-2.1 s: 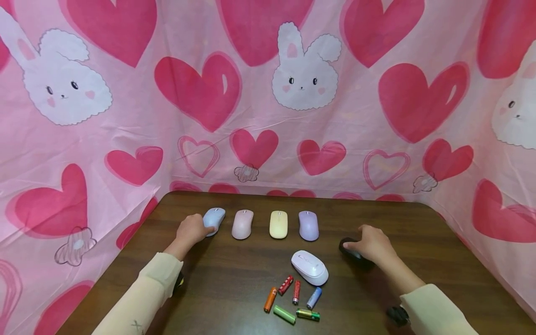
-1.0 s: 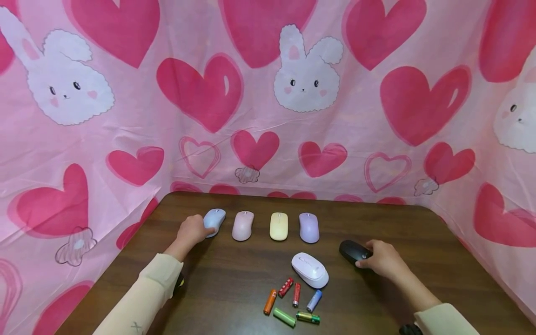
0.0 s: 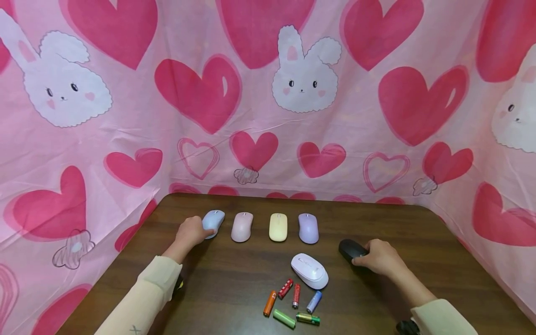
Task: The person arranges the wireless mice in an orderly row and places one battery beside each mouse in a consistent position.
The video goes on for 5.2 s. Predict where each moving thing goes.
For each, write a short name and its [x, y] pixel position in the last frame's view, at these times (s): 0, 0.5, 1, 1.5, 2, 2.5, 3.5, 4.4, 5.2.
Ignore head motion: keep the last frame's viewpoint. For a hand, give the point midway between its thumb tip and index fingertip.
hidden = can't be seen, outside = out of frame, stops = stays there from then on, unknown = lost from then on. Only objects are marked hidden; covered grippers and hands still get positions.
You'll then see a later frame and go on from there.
black wireless mouse: [354, 252] [350, 244] [342, 235] [339, 232] stops
right hand: [360, 261] [357, 252] [350, 244] [344, 240] [343, 239] [343, 236] [341, 234] [340, 238] [333, 248]

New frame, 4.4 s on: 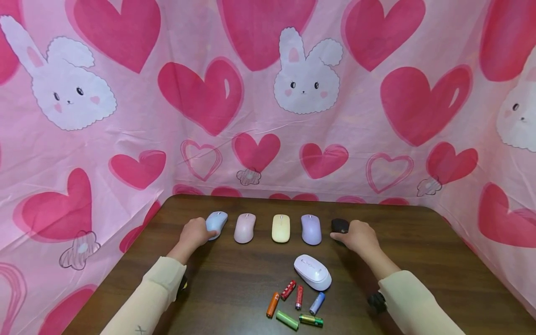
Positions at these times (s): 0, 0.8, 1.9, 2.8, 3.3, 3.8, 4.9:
white wireless mouse: [312, 272] [312, 272] [312, 271] [311, 271] [311, 270] [313, 267] [333, 252]
right hand: [343, 239] [336, 249] [319, 281] [318, 286] [318, 285] [320, 280] [339, 262]

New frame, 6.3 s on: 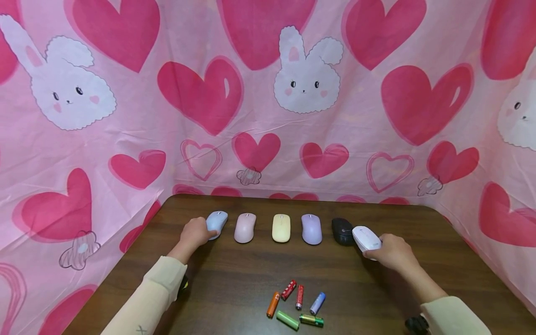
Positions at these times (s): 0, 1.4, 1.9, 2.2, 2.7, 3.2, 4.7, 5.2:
white wireless mouse: [367, 241] [378, 238] stops
left hand: [208, 233] [209, 233] [208, 234] [208, 234] [209, 234] [209, 234] [209, 233] [230, 247]
right hand: [374, 253] [385, 248] [383, 246] stops

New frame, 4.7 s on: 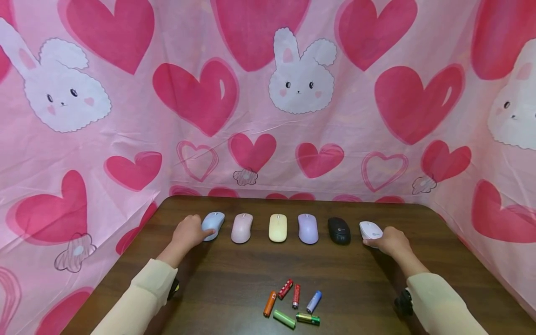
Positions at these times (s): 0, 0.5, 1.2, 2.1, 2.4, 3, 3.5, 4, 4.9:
orange battery: [270, 303] [270, 303] [270, 303] [270, 303] [271, 303] [269, 301] [270, 301] [269, 299] [247, 275]
left hand: [205, 233] [226, 247] [247, 279] [263, 317] [263, 320] [261, 317] [259, 313] [256, 310] [236, 284]

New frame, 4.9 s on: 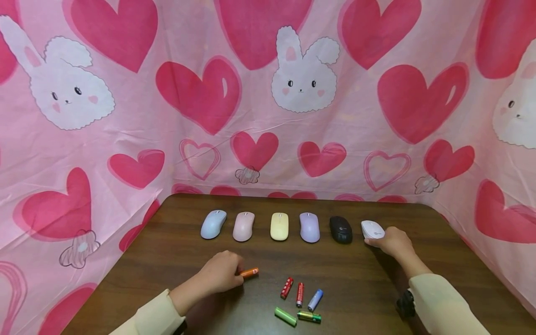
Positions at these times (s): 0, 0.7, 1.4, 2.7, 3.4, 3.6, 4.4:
orange battery: [249, 273] [230, 258] [213, 248] [205, 245] stops
left hand: [238, 282] [219, 264] [203, 254] [197, 252] stops

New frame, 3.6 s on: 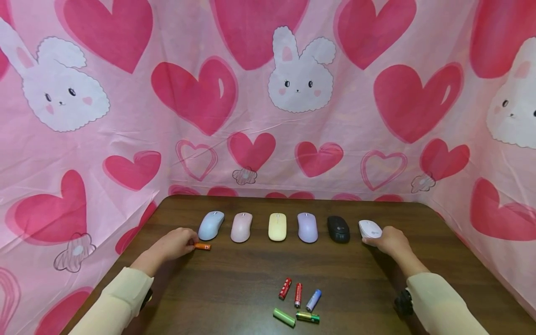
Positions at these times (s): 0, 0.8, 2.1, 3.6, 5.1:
left hand: [193, 251] [195, 252] [206, 251] [253, 289] [279, 301]
right hand: [376, 242] [378, 242] [372, 241] [338, 265] [317, 297]

